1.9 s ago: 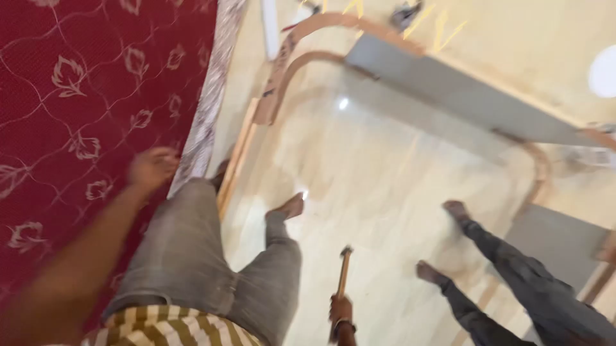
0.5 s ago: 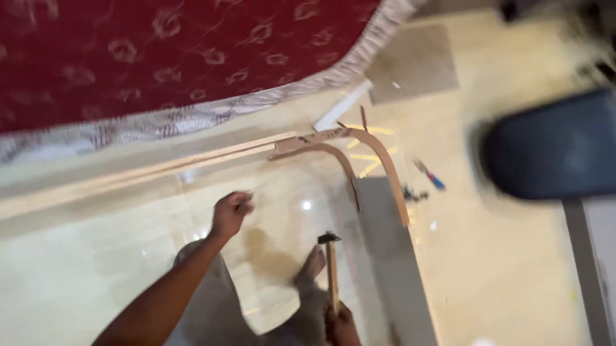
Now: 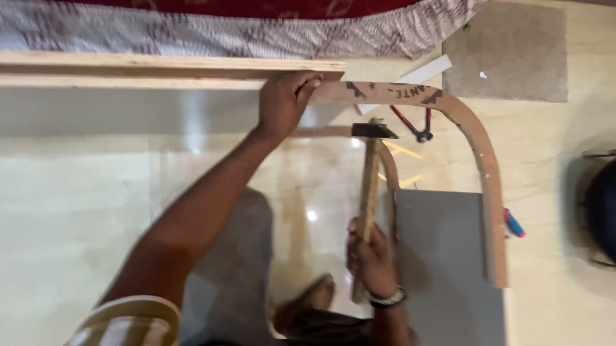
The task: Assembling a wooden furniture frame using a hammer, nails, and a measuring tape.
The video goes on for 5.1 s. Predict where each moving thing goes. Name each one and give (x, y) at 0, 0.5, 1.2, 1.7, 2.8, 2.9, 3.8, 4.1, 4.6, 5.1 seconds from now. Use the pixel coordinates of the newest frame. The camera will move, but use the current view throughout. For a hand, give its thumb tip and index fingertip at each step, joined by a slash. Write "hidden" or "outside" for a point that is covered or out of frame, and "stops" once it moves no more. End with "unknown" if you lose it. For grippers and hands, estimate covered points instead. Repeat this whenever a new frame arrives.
wooden-handled hammer: (368, 197) (370, 191) (360, 148) (373, 131) (369, 138) (359, 148) (378, 166) (583, 159) (474, 158) (354, 160)
small metal nail: hidden hidden (343, 84) (335, 86) (341, 97) stops
left hand: (320, 83)/(316, 76) (316, 78)/(315, 73) (321, 86)/(322, 80) (314, 87)/(315, 79) (321, 116)/(303, 80) (322, 114)/(303, 80) (316, 116)/(297, 82) (315, 119)/(298, 87) (309, 118)/(293, 86) (312, 115)/(298, 88)
right hand: (361, 241)/(358, 231) (356, 229)/(354, 215) (357, 172)/(352, 175) (360, 163)/(353, 162) (357, 170)/(356, 177) (357, 175)/(354, 179) (390, 173)/(390, 184) (444, 168)/(439, 193) (372, 165)/(365, 175) (342, 186)/(349, 195)

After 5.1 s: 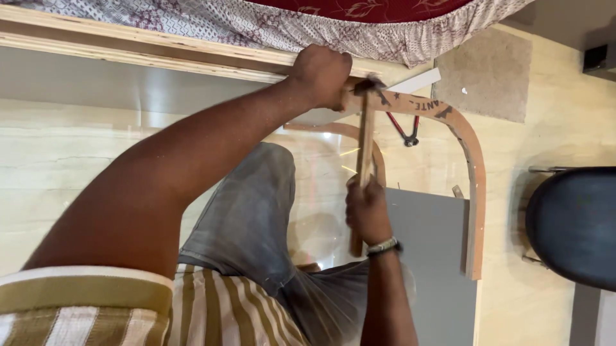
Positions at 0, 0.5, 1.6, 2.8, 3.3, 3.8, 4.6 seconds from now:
wooden-handled hammer: (365, 161) (374, 159) (558, 285) (422, 190) (371, 236) (325, 329) hidden
left hand: (339, 107)/(333, 75) (333, 91)/(333, 74) (328, 76)/(335, 59) (318, 117)/(336, 66) unknown
right hand: (348, 182)/(350, 192) (365, 186)/(363, 188) (436, 216)/(434, 208) (396, 217)/(387, 222) (357, 279)/(348, 283) (315, 332)/(311, 339) unknown

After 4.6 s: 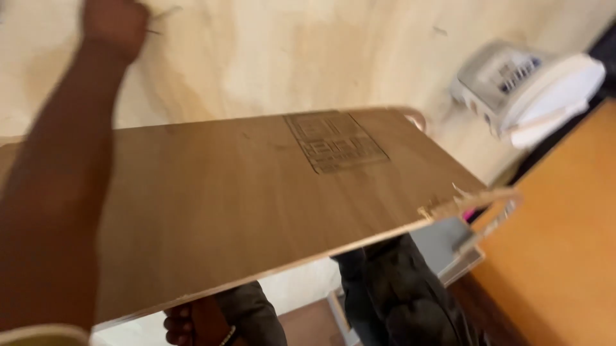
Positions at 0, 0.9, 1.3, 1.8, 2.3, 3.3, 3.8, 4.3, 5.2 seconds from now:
wooden-handled hammer: hidden outside outside outside outside (75, 252) (187, 209) (188, 196) outside
small metal nail: (153, 32) hidden hidden outside outside hidden hidden hidden hidden
left hand: (150, 37)/(147, 36) outside outside outside outside unknown

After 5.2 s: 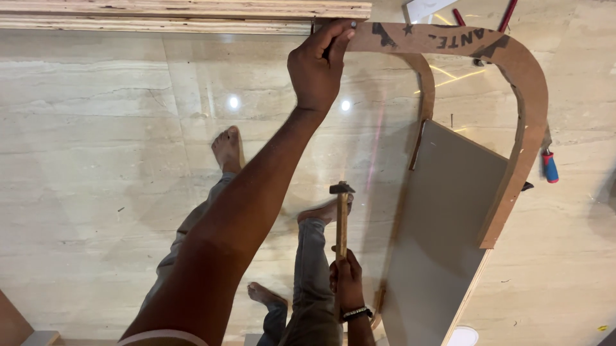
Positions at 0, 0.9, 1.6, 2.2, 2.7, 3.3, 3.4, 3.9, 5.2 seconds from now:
wooden-handled hammer: (342, 235) (346, 208) (391, 121) (366, 118) (375, 132) (382, 139) (381, 138) (318, 159) (351, 255)
small metal nail: hidden (361, 31) (354, 20) (349, 25) (344, 30) (342, 75) stops
left hand: (349, 31)/(348, 23) (347, 32)/(348, 20) (346, 23)/(348, 10) (344, 27)/(346, 14) (341, 45)/(339, 22) (354, 88)/(346, 53) (357, 86)/(349, 53) (338, 54)/(333, 19) (308, 83)/(310, 60)
right hand: (341, 257)/(331, 249) (337, 235)/(331, 231) (349, 164)/(350, 157) (350, 157)/(348, 153) (349, 171)/(347, 161) (351, 165)/(352, 154) (348, 165)/(350, 153) (301, 167)/(300, 161) (274, 185)/(274, 187)

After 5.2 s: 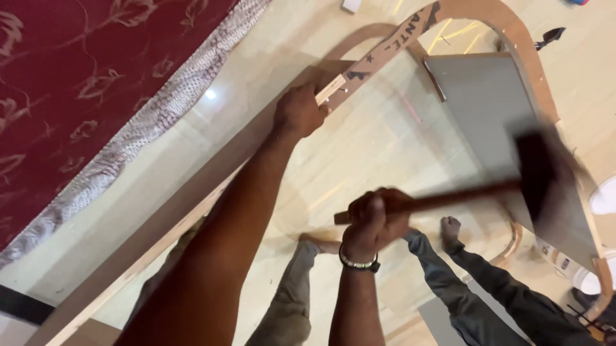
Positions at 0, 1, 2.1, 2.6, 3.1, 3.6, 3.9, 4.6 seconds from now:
wooden-handled hammer: (457, 196) (362, 158) (464, 248) (454, 182) (392, 154) (393, 149) (371, 151) (359, 160)
left hand: (328, 109)/(317, 93) (336, 110)/(325, 92) (343, 86)/(328, 94) (337, 84)/(323, 87) (339, 80)/(320, 93) (339, 78)/(322, 89) (338, 78)/(323, 91) (332, 79)/(321, 87)
right hand: (370, 190)/(370, 192) (351, 186)/(348, 192) (384, 225)/(366, 214) (421, 202)/(386, 198) (396, 154)/(378, 163) (402, 152)/(389, 158) (363, 168)/(360, 170) (350, 168)/(347, 168)

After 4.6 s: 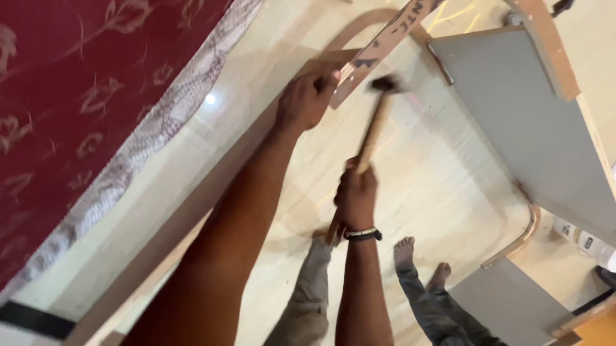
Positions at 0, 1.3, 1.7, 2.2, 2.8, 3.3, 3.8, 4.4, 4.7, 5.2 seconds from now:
wooden-handled hammer: (364, 156) (393, 145) (398, 153) (426, 227) (332, 160) (368, 143) (441, 176) (410, 196) (342, 197) (386, 258)
left hand: (336, 71)/(324, 80) (341, 65)/(326, 77) (343, 71)/(328, 80) (340, 75)/(332, 79) (339, 73)/(330, 78) (338, 77)/(326, 82) (331, 78)/(319, 82) (329, 73)/(314, 79) (344, 78)/(323, 62) (347, 101)/(341, 51)
right hand: (354, 164)/(351, 164) (352, 155)/(351, 149) (351, 160)/(350, 154) (355, 173)/(358, 166) (325, 158)/(323, 157) (355, 154)/(354, 149) (378, 173)/(379, 164) (344, 169)/(345, 172) (328, 206)/(328, 199) (377, 265)/(376, 263)

